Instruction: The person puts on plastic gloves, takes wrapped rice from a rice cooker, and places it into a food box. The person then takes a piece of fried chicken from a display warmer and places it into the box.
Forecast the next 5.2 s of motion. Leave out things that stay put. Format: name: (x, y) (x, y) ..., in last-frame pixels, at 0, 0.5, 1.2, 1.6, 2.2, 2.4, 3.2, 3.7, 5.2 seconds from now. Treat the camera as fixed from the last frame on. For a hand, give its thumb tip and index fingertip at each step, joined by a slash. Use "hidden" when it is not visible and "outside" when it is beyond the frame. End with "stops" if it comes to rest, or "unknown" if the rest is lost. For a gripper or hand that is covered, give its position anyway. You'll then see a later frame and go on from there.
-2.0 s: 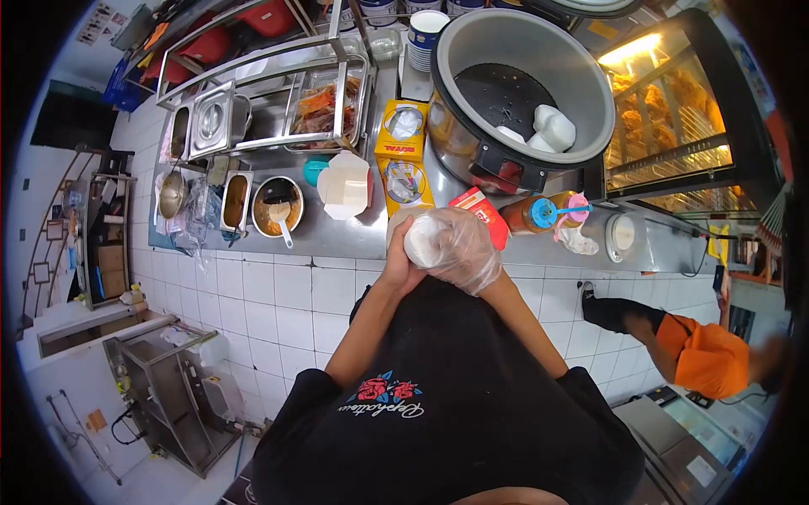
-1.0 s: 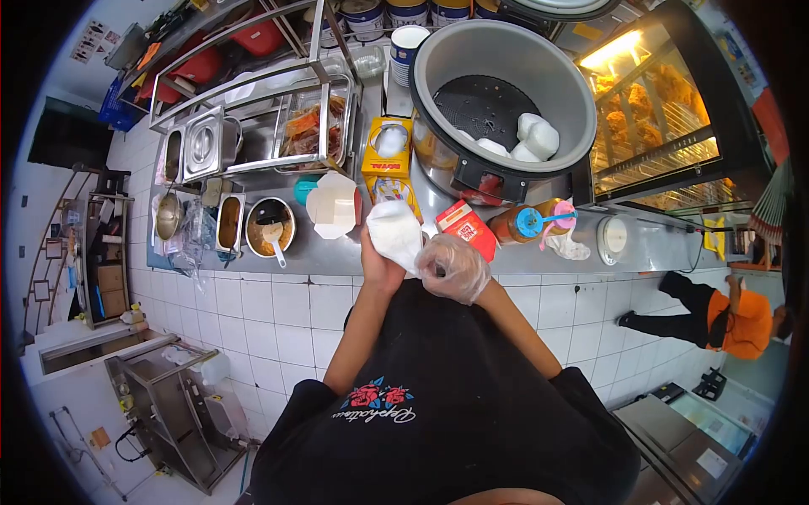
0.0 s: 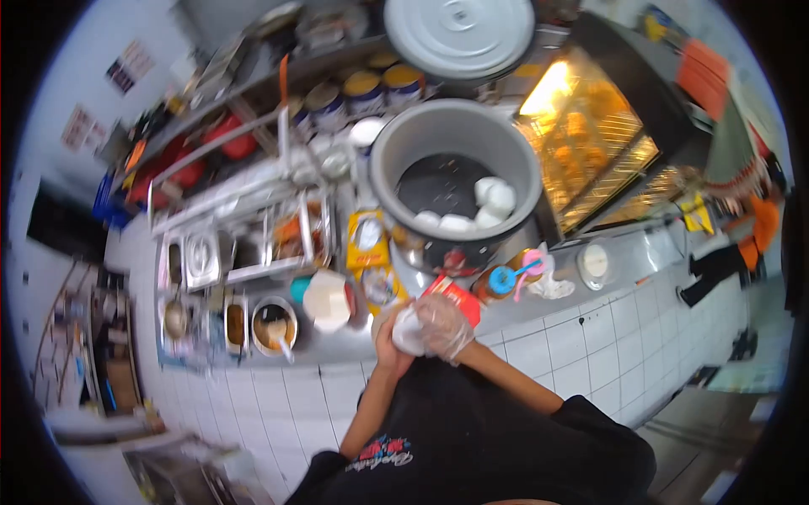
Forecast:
white rice portion: (411, 331) (481, 347) (608, 359) (616, 341) (613, 339) (605, 339) (599, 333) (596, 342) (611, 340)
white wrapping paper: (411, 331) (483, 345) (610, 358) (617, 335) (613, 333) (606, 332) (621, 322) (605, 328) (626, 328)
left hand: (390, 314)/(410, 301) (477, 340)/(480, 322) (605, 361)/(602, 342) (610, 328)/(614, 323) (602, 322)/(603, 317) (598, 322)/(597, 319) (595, 322)/(605, 316) (594, 328)/(603, 320) (610, 328)/(617, 323)
right hand: (408, 337)/(415, 315) (494, 339)/(498, 330) (623, 335)/(626, 332) (619, 343)/(621, 330) (620, 343)/(621, 333) (613, 339)/(615, 334) (643, 337)/(640, 335) (612, 348)/(605, 336) (643, 327)/(640, 324)

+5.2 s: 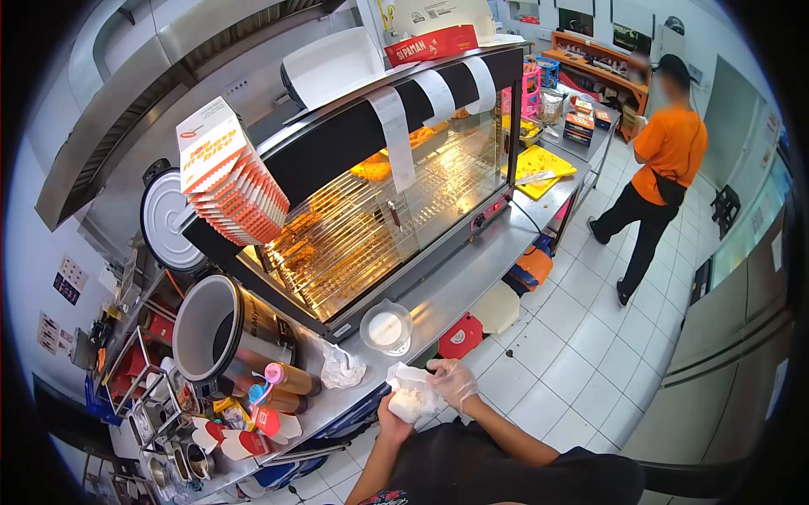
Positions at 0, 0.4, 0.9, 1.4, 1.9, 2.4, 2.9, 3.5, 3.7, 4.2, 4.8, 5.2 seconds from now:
white rice portion: (407, 404) (410, 405) (393, 405) (392, 407) (397, 417) (396, 415) (388, 415) (380, 418) (383, 416) (382, 418) (383, 422) (383, 425)
white wrapping paper: (412, 386) (413, 389) (393, 385) (392, 390) (403, 395) (405, 391) (398, 394) (404, 398) stops
left hand: (392, 394)/(408, 384) (394, 396)/(411, 386) (374, 400)/(389, 384) (374, 401)/(390, 384) (381, 402)/(398, 387) (382, 401)/(398, 390) (374, 403)/(389, 387) (364, 403)/(379, 396) (366, 403)/(381, 397) (364, 405)/(380, 400) (365, 408)/(379, 404) (367, 413)/(379, 410)
right hand: (425, 378)/(430, 374) (424, 390)/(426, 389) (419, 399)/(422, 381) (413, 398)/(413, 397) (419, 386)/(417, 387) (413, 396)/(417, 383) (413, 397)/(416, 382) (422, 387)/(422, 372) (425, 383)/(425, 370) (426, 377)/(430, 369) (430, 372)/(434, 366) (432, 370)/(436, 363)

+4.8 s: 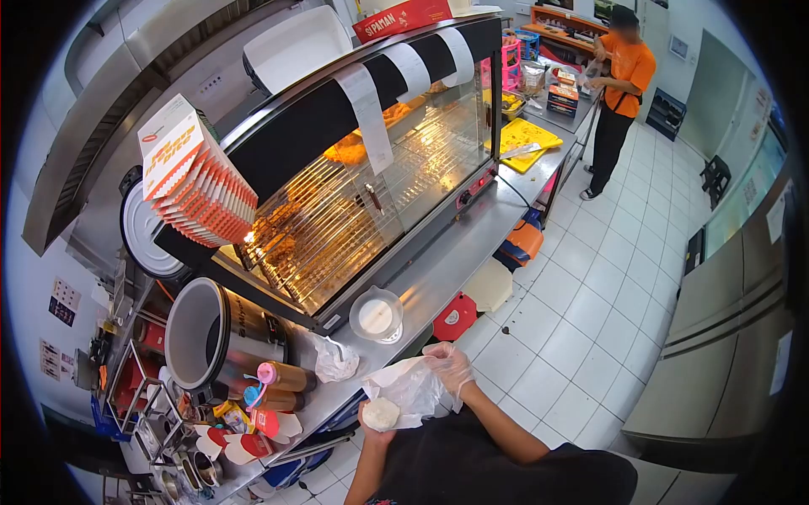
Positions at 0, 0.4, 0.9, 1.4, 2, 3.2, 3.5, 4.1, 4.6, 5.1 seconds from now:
white rice portion: (380, 414) (381, 418) (369, 424) (398, 403) (408, 398) (216, 451) (223, 456) hidden hidden hidden
white wrapping paper: (411, 388) (405, 389) (393, 394) (386, 399) (364, 415) (257, 485) (255, 486) (257, 477) (259, 476) hidden
left hand: (362, 401)/(376, 396) (364, 406)/(375, 403) (351, 410)/(366, 398) (360, 391)/(370, 379) (323, 407)/(329, 413) (256, 466)/(227, 450) (256, 466)/(225, 443) (258, 459)/(237, 440) stops
right hand: (424, 360)/(428, 353) (425, 359)/(429, 351) (373, 404)/(364, 398) (411, 381)/(384, 390) (411, 376)/(384, 383) (215, 458)/(216, 445) (222, 458)/(226, 450) (228, 463)/(231, 453) (234, 458)/(239, 451) (243, 451)/(244, 443)

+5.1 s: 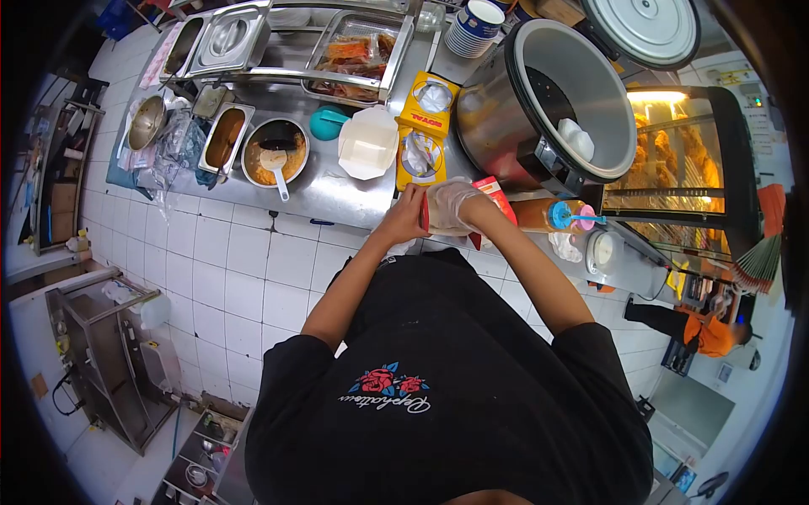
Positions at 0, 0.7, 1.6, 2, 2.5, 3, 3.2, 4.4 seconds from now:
white wrapping paper: hidden hidden (400, 245) (398, 246) (395, 247) (396, 248) (394, 252) (427, 284)
left hand: (430, 233)/(428, 186) (431, 230)/(431, 186) (431, 232)/(431, 186) (433, 231)/(429, 188) (432, 236)/(434, 193) (433, 230)/(428, 187) (430, 224)/(423, 188) (457, 281)/(455, 281)
right hand: (439, 219)/(440, 207) (437, 212)/(440, 203) (437, 222)/(437, 210) (440, 205)/(436, 202) (438, 216)/(434, 211) (436, 205)/(437, 203) (446, 200)/(443, 193) (546, 285)/(541, 282)

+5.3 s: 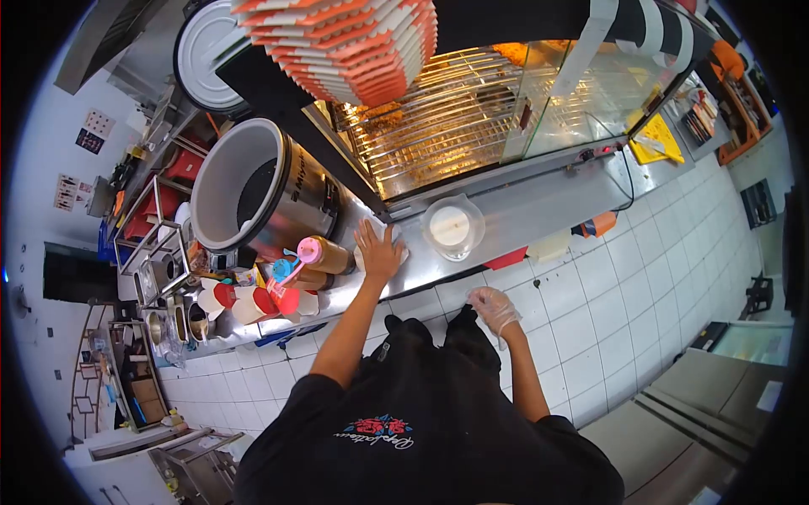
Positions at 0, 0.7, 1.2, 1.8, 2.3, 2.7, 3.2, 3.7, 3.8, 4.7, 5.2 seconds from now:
left hand: (402, 243)/(392, 227) (369, 345)/(358, 333) (416, 366)/(414, 363) (579, 309)/(583, 303) (617, 289)/(616, 284) (617, 289)/(616, 285) (690, 296)/(684, 297) (749, 419)/(736, 416) (749, 420)/(735, 417) (746, 426)/(734, 426) (742, 420)/(730, 421)
right hand: (473, 298)/(473, 297) (367, 275)/(343, 260) (449, 286)/(415, 265) (608, 225)/(580, 204) (644, 222)/(633, 202) (651, 222)/(635, 197) (623, 217)/(622, 215) (614, 218)/(612, 235) (613, 218)/(611, 236) (602, 226)/(602, 245) (582, 235)/(583, 254)

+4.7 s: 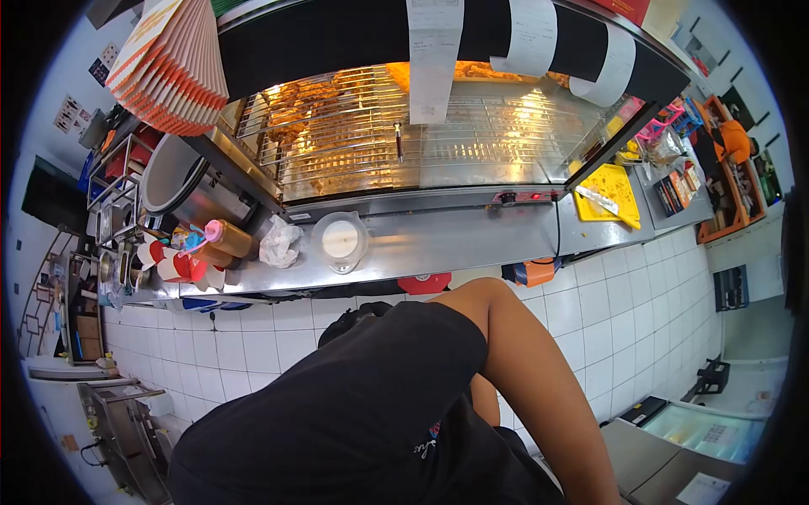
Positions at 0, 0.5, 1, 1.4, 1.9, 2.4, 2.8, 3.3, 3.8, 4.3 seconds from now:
red paper food box: (178, 268) (178, 268) (178, 268) (178, 268) (178, 268) (178, 268) (176, 266) (175, 266) (167, 266) (151, 264)
left hand: outside outside outside (249, 394)/(248, 394) (243, 379)/(250, 375) (164, 337)/(167, 334) (162, 307)/(167, 304) (167, 294)/(174, 284) (168, 293)/(175, 286) (169, 290)/(167, 289)
right hand: (484, 274)/(479, 293) (458, 277)/(454, 297) (357, 304)/(360, 323) (320, 340)/(326, 354) (261, 330)/(262, 340) (168, 285)/(169, 283) (159, 269)/(164, 268) (161, 269)/(166, 266) (154, 266)/(161, 264) (153, 281)/(155, 278)

